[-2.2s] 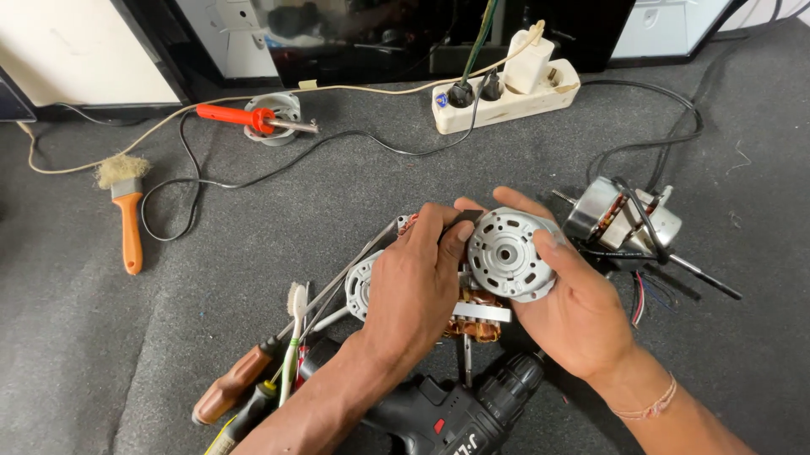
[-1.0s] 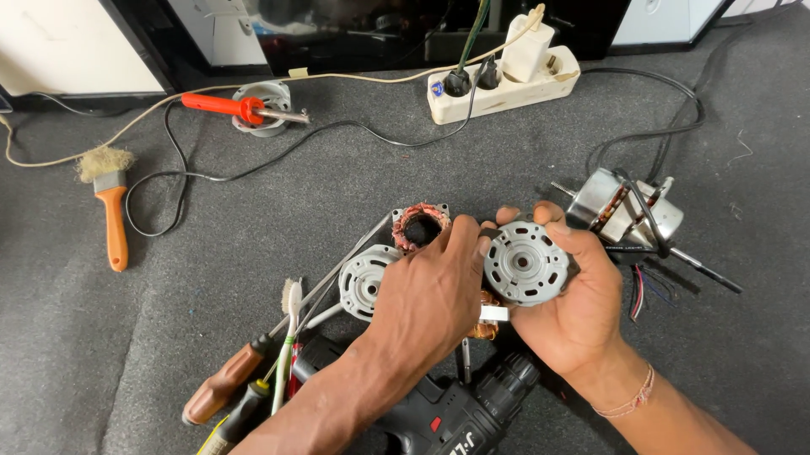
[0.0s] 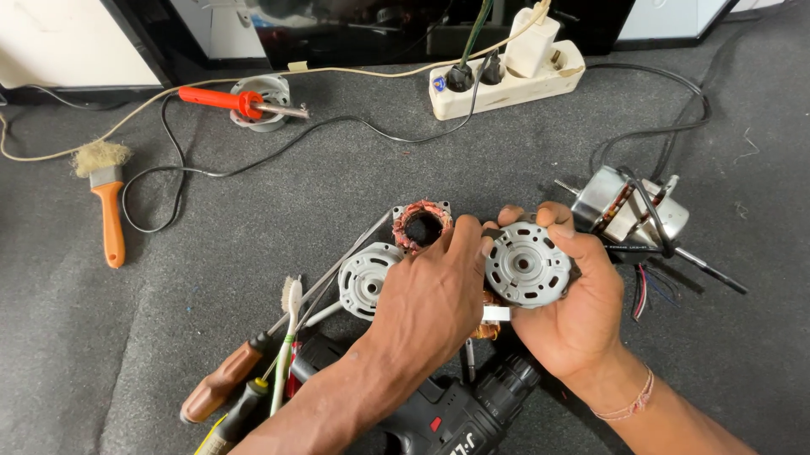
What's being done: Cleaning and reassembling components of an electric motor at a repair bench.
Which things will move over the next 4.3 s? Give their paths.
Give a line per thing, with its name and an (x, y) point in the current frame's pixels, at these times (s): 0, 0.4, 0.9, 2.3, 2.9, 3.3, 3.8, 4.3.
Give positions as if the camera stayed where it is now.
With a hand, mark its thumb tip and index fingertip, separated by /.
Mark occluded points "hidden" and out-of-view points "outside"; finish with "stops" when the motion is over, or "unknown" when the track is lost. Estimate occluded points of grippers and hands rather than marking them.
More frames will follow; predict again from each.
left hand: (482, 249)/(469, 248) (484, 251)/(473, 242) (485, 253)/(474, 244) (487, 249)/(483, 239) (486, 246)/(475, 244) (488, 248)/(477, 249) (484, 249)/(473, 246) (481, 250)/(467, 253)

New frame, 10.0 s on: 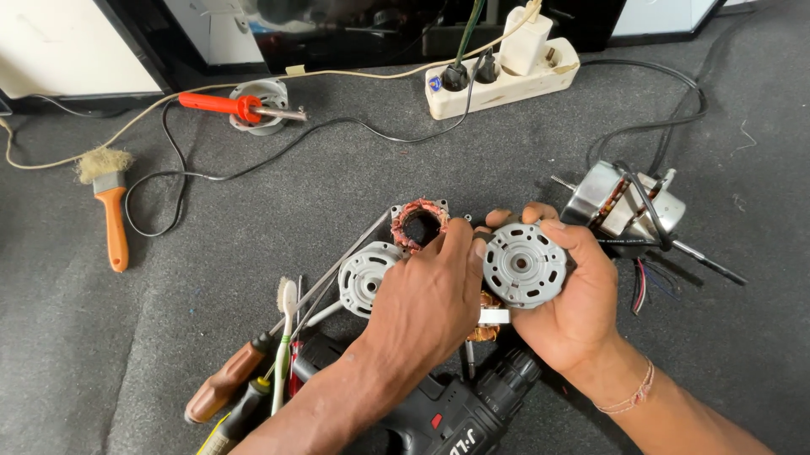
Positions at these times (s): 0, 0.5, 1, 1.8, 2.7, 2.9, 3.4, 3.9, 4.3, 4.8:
left hand: (477, 247)/(462, 254) (477, 247)/(463, 253) (478, 248)/(464, 254) (478, 246)/(463, 256) (478, 246)/(463, 257) (477, 248)/(463, 257) (478, 249)/(463, 258) (475, 249)/(462, 255) (491, 244)/(451, 256) (477, 240)/(454, 237)

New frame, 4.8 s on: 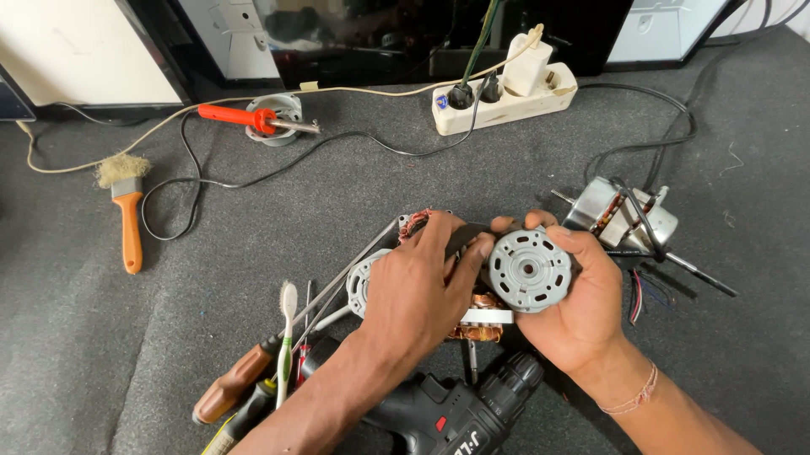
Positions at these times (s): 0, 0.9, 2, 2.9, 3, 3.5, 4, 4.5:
round silver motor end cover: (530, 269) (530, 268) (520, 232) (554, 233) (556, 234) (568, 235) (558, 239) (553, 240)
small dark piece of sandpaper: (466, 238) (471, 241) (470, 241) (488, 256) (488, 255) hidden hidden hidden
left hand: (481, 246)/(459, 243) (487, 252)/(476, 256) (513, 267)/(471, 228) (500, 268)/(484, 266) (496, 265)/(484, 267) (497, 259)/(481, 264) (478, 266)/(483, 240) (472, 275)/(481, 261)
right hand: (558, 235)/(536, 224) (559, 237)/(529, 221) (561, 231)/(508, 196) (612, 244)/(558, 175) (615, 245)/(563, 175) (616, 219)/(574, 169) (604, 223)/(563, 176) (595, 224)/(564, 184)

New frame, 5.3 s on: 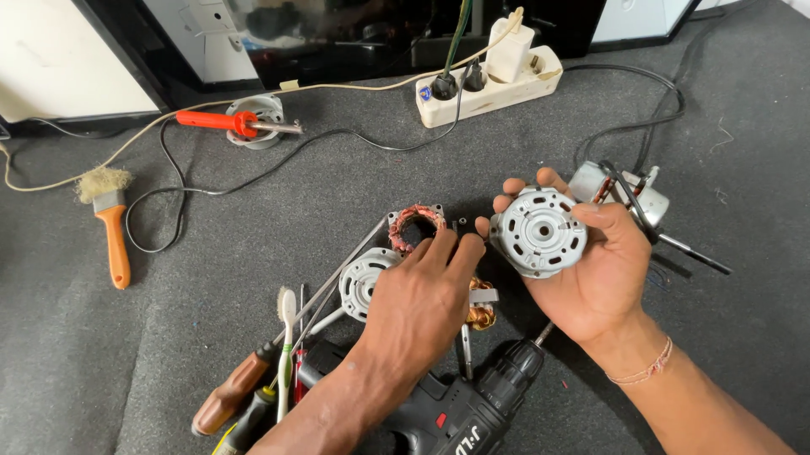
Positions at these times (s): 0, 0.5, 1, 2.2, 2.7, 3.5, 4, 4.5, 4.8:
left hand: (459, 268)/(467, 247) (464, 273)/(471, 259) (467, 275)/(470, 261) (472, 257)/(466, 262) (476, 257)/(466, 260) (475, 261)/(469, 264) (478, 268)/(474, 265) (476, 260)/(469, 261) (470, 260)/(466, 258)
right hand: (579, 213)/(546, 175) (582, 215)/(549, 176) (583, 214)/(548, 174) (570, 207)/(552, 182) (567, 206)/(551, 183) (569, 205)/(555, 183) (567, 207)/(551, 185) stops

